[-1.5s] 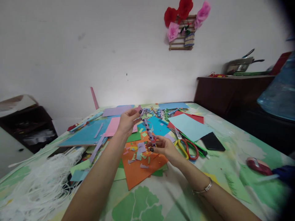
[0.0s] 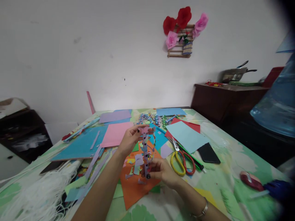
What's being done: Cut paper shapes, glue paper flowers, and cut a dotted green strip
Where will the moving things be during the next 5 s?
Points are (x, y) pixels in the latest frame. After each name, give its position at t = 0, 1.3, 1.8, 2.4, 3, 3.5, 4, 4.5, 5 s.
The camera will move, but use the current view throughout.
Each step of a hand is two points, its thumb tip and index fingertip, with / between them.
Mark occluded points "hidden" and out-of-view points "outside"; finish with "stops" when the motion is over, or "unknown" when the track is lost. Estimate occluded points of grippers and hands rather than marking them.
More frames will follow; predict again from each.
purple dotted paper tube: (146, 152) hidden (195, 117) (191, 118) stops
orange paper sheet with scraps: (140, 174) (140, 174) (140, 174) (140, 174) (143, 168) (148, 166) (154, 166) (175, 147) (188, 132)
left hand: (142, 129)/(149, 126) (146, 144)/(145, 143) (146, 144)/(144, 144) (145, 139)/(145, 145) (122, 158)/(118, 153) (122, 151)/(122, 151) (136, 159)/(134, 154) (158, 136)/(157, 136) (168, 134)/(167, 132)

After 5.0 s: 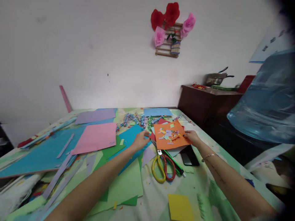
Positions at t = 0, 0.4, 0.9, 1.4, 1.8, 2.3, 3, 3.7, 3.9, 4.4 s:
orange paper sheet with scraps: (171, 135) (169, 137) (165, 146) stops
stack of teal and green paper sheets: (129, 141) (133, 144) (130, 146) (123, 164) (121, 171) (122, 173) (146, 176) (161, 166) (156, 161) (153, 168)
light green paper sheet: (124, 185) (124, 185) (124, 185) (134, 187) (95, 161) (97, 160) (118, 157) (139, 135) (138, 130) (121, 174)
left hand: (152, 137)/(151, 134) (124, 169)/(125, 160) (122, 173)/(124, 165) (119, 196)/(128, 176) (96, 179)/(89, 168) (100, 185)/(104, 173) (114, 147)/(113, 146) (139, 138)/(138, 137) (139, 133)/(138, 132) (139, 134)/(136, 131)

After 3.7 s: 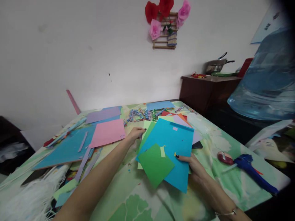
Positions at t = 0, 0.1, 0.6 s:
stack of teal and green paper sheets: (168, 150) (163, 147) (162, 151)
light green paper sheet: (146, 127) (144, 123) (134, 159)

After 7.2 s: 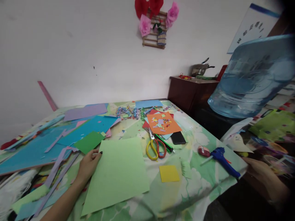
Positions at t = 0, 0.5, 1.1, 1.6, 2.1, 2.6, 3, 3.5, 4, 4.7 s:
light green paper sheet: (120, 172) (121, 169) (123, 168) (123, 165) (123, 165) (123, 164) (119, 165) (134, 148) (137, 144) (135, 145)
blue hot glue gun: (223, 160) (223, 160) (227, 159) (222, 147) stops
left hand: (103, 152)/(101, 152) (107, 150)/(105, 150) (94, 173)/(96, 161) (83, 215)/(93, 198) (85, 206)/(93, 190) (47, 201)/(62, 191) (104, 169)/(101, 159) (115, 132)/(115, 132) (149, 110)/(147, 108) (145, 106)/(144, 104)

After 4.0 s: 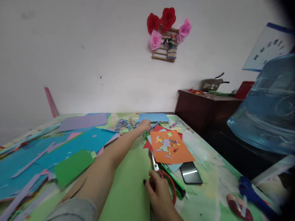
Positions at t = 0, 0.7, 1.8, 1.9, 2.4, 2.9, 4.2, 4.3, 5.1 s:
light green paper sheet: (131, 181) (129, 182) (118, 200) (118, 200) (118, 200) (118, 200) (118, 200) (118, 200) (117, 207)
blue dotted paper tube: hidden (152, 116) (128, 149) (127, 151) (123, 162) (117, 158) (71, 188) (66, 186) (62, 194)
left hand: (153, 126)/(151, 124) (149, 122)/(147, 119) (101, 153)/(105, 154) (96, 156)/(103, 156) (87, 158)/(88, 160) (109, 173)/(100, 174) (69, 166)/(73, 159) (65, 163)/(69, 156) (62, 165)/(73, 153)
right hand: (146, 182)/(144, 179) (148, 181)/(144, 177) (163, 157)/(158, 147) (153, 164)/(153, 147) (156, 166)/(154, 151) (134, 165)/(133, 151) (137, 180)/(140, 181) (140, 190)/(144, 189) (128, 159)/(130, 154)

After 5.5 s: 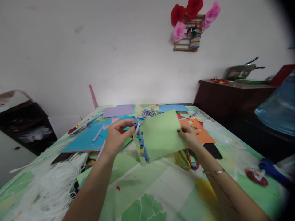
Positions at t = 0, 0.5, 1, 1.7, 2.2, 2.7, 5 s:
light green paper sheet: (159, 136) (166, 136) (169, 134) (169, 135) (169, 134) (170, 138) (161, 170)
blue dotted paper tube: (142, 142) (147, 141) (146, 140) (147, 140) (146, 140) (148, 142) hidden
left hand: (136, 127)/(135, 124) (148, 133)/(148, 132) (147, 131)/(145, 129) (147, 132)/(144, 130) (148, 132)/(141, 126) (151, 135)/(148, 130) (145, 152)/(145, 145)
right hand: (175, 129)/(175, 130) (182, 139)/(182, 138) (187, 139)/(188, 136) (187, 139)/(188, 136) (188, 139)/(188, 137) (163, 123)/(158, 112) (189, 150)/(193, 147)

